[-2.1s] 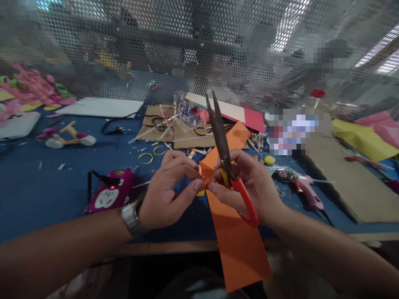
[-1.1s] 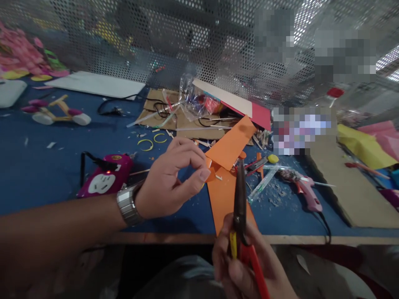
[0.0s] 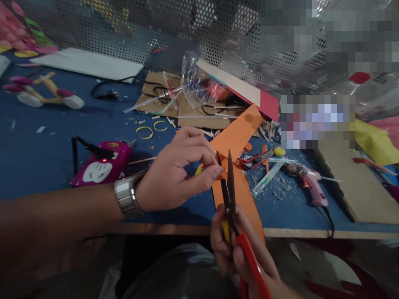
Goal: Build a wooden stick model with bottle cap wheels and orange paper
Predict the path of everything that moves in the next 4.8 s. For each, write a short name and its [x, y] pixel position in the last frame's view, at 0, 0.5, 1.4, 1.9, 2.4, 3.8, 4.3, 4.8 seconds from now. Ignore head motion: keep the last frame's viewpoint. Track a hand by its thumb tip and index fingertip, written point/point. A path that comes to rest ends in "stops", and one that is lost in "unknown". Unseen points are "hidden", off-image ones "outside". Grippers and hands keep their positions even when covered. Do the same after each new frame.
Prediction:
right hand: [230, 249]/[209, 224] [230, 242]/[209, 222] [229, 249]/[209, 222] [228, 250]/[209, 222] [228, 246]/[209, 220] [227, 238]/[210, 219] [226, 241]/[208, 222] [231, 239]/[211, 218]

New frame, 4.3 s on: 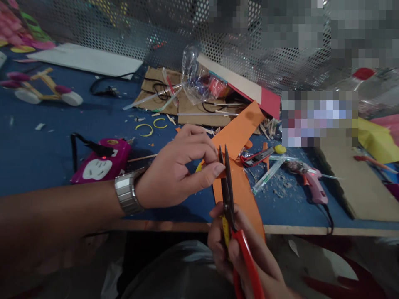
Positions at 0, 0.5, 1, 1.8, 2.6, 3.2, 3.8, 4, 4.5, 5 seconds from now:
scissors with red and yellow handles: [230, 216] [233, 214] [279, 153] stops
wooden stick with small orange paper strip: [223, 169] [223, 167] [222, 161] [222, 161] [215, 160] [219, 162] [220, 166] stops
left hand: [222, 164]/[212, 176] [221, 164]/[211, 176] [220, 157]/[214, 167] [219, 155]/[216, 160] [214, 163]/[218, 158] [220, 168]/[219, 160] [220, 171]/[220, 168] [220, 171]/[221, 168] [223, 171]/[225, 168] [217, 170]/[223, 169]
right hand: [227, 237]/[208, 219] [232, 235]/[211, 215] [278, 166]/[277, 155] [261, 150]/[255, 146] [233, 155]/[235, 142] [231, 170]/[231, 156] [225, 178]/[227, 162] [225, 180]/[227, 165] [227, 181]/[227, 167] [228, 172]/[224, 170]

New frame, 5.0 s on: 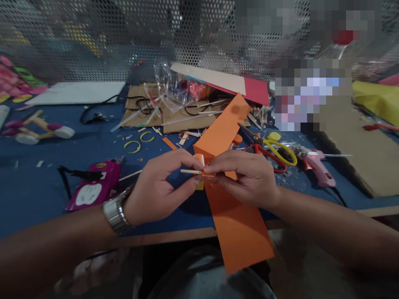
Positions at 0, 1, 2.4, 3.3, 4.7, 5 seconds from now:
wooden stick with small orange paper strip: [199, 173] [198, 177] [197, 179] [196, 180] [191, 176] [191, 178]
left hand: [199, 176]/[203, 175] [202, 179]/[205, 180] [203, 182]/[205, 181] [202, 184]/[204, 184] [198, 180]/[201, 182] [199, 181]/[200, 184]
right hand: [208, 177]/[201, 177] [207, 184]/[203, 182] [207, 186]/[207, 178] [206, 187]/[208, 181] [203, 189]/[203, 186] [205, 187]/[204, 187]

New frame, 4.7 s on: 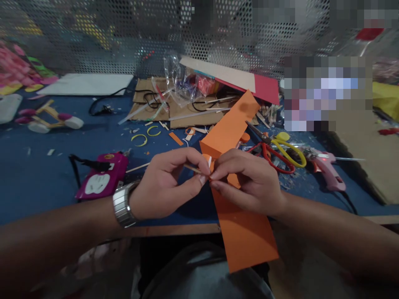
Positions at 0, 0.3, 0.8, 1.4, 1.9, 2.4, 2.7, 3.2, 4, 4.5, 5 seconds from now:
left hand: [206, 175]/[209, 177] [207, 177]/[209, 179] [208, 175]/[209, 177] [211, 176]/[215, 171] [213, 178]/[213, 169] [213, 175]/[213, 172] [215, 176]/[214, 173] [214, 178]/[216, 173] [212, 177]/[213, 178] [210, 178]/[211, 178] [210, 176]/[214, 169]
right hand: [211, 184]/[211, 182] [213, 183]/[212, 182] [216, 179]/[209, 185] [219, 176]/[213, 178] [217, 175]/[212, 178] [218, 176]/[215, 179] [217, 175]/[214, 181] [219, 176]/[218, 181] [215, 175]/[217, 176] [213, 182]/[218, 179] [216, 178]/[217, 176]

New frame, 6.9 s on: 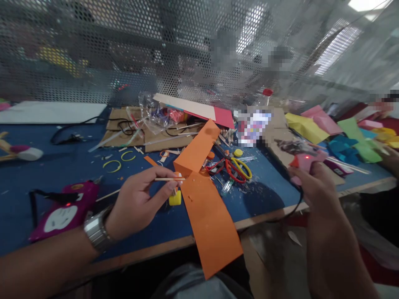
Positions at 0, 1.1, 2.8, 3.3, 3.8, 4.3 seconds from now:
pink hot glue gun: [305, 159] [217, 156] [220, 174] stops
right hand: [285, 161]/[293, 168] [207, 173]/[205, 172] [211, 190]/[202, 187] [210, 190]/[195, 185] [211, 189]/[204, 193] [209, 188]/[199, 197]

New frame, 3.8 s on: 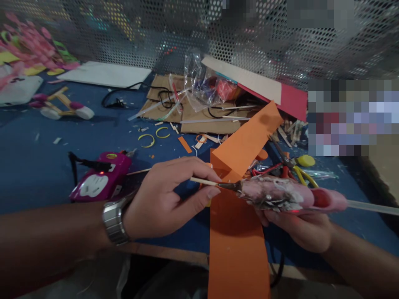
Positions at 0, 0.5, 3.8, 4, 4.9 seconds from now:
right hand: [266, 212]/[253, 215] [265, 212]/[244, 218] [261, 220]/[244, 212] [261, 220]/[241, 212] unknown

